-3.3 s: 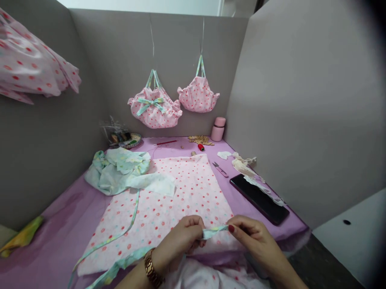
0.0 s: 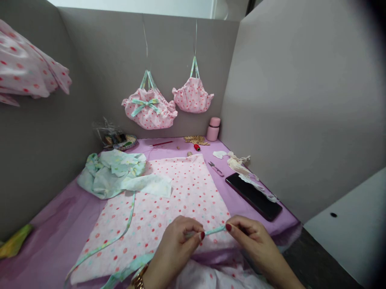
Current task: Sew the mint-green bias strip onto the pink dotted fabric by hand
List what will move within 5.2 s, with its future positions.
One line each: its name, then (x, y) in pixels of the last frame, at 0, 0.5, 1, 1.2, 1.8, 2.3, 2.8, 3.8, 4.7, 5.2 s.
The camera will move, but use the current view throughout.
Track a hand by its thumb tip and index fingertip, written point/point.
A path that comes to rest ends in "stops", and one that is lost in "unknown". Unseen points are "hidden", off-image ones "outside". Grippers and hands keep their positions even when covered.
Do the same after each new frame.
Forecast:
mint-green bias strip: (209, 232) (205, 234) (210, 235) (212, 239) (212, 243) (208, 241) (207, 240) (205, 243) stops
sewing needle with thread: hidden hidden hidden hidden hidden hidden (222, 254) (207, 249) stops
left hand: (202, 232)/(206, 239) (196, 236)/(204, 243) (206, 234)/(206, 242) (210, 239)/(211, 247) (207, 243)/(213, 242) (204, 241)/(211, 243) (201, 239)/(207, 244) (203, 242)/(209, 243) (200, 244)/(209, 240) (196, 246)/(206, 247)
right hand: (225, 225)/(227, 237) (225, 228)/(227, 241) (222, 231)/(224, 244) (223, 235)/(223, 248) (217, 240)/(215, 254) (217, 245)/(211, 224) (224, 246)/(224, 249) (215, 255)/(200, 249) (213, 250)/(202, 239) (216, 254)/(201, 242)

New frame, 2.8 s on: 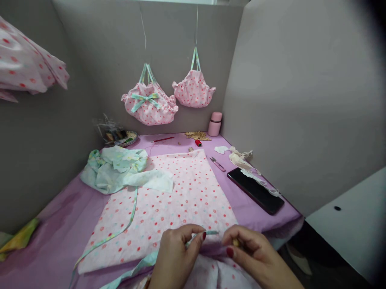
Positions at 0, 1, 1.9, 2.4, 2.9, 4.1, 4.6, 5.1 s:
mint-green bias strip: (209, 233) (207, 235) (206, 234) (204, 234) (210, 239) (191, 223) (210, 239) (214, 248)
sewing needle with thread: (224, 246) (209, 241) (209, 238) (209, 238) (209, 241) (191, 217) (212, 232) (229, 213)
left hand: (203, 232)/(210, 236) (206, 234)/(212, 235) (202, 236)/(211, 233) (198, 238)/(208, 239) (199, 243)/(207, 243) (189, 224)/(195, 221) (201, 239)/(211, 238) (209, 246)/(217, 254)
right hand: (226, 238)/(226, 241) (217, 246)/(202, 241) (215, 242)/(205, 231) (218, 246)/(203, 234) (213, 245)/(204, 236) (207, 271)/(207, 286) (213, 226)/(208, 230) (228, 216)/(229, 217)

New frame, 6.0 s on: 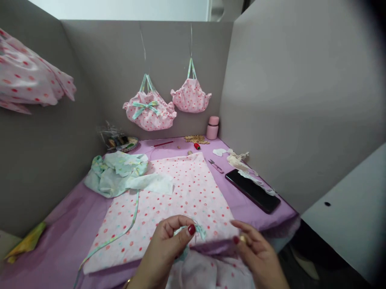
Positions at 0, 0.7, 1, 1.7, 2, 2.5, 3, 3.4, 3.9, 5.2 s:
mint-green bias strip: (197, 230) (195, 234) (204, 239) (208, 248) (208, 249) (210, 245) (211, 244) (208, 239) stops
sewing needle with thread: (231, 233) hidden hidden (229, 215) (230, 213) (226, 222) (221, 233) (217, 244) (208, 244) (207, 243)
left hand: (197, 224)/(195, 231) (195, 230)/(196, 237) (203, 236)/(203, 243) (205, 244)/(208, 253) (205, 246)/(209, 254) (207, 245)/(216, 249) (207, 244)/(214, 248) (202, 240)/(209, 244) (201, 239)/(208, 241) (201, 240)/(209, 241)

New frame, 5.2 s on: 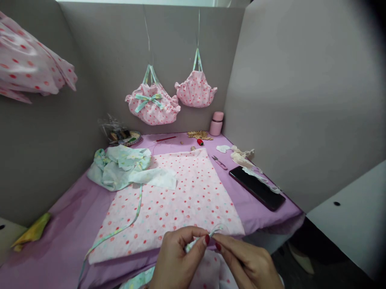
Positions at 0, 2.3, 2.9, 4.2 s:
mint-green bias strip: (211, 234) (203, 226) (220, 255) (203, 235)
sewing needle with thread: (213, 238) (197, 220) (216, 240) (279, 232)
left hand: (206, 236)/(214, 237) (195, 231)/(201, 229) (215, 248)/(219, 256) (202, 230)/(200, 239)
right hand: (225, 248)/(209, 242) (224, 251)/(216, 249) (214, 238)/(216, 247) (266, 229)/(268, 226)

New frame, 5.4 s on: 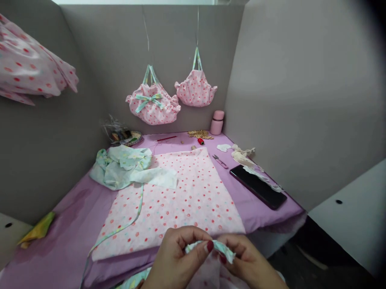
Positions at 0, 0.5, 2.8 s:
right hand: (222, 254)/(221, 251) (249, 223)/(250, 228) unknown

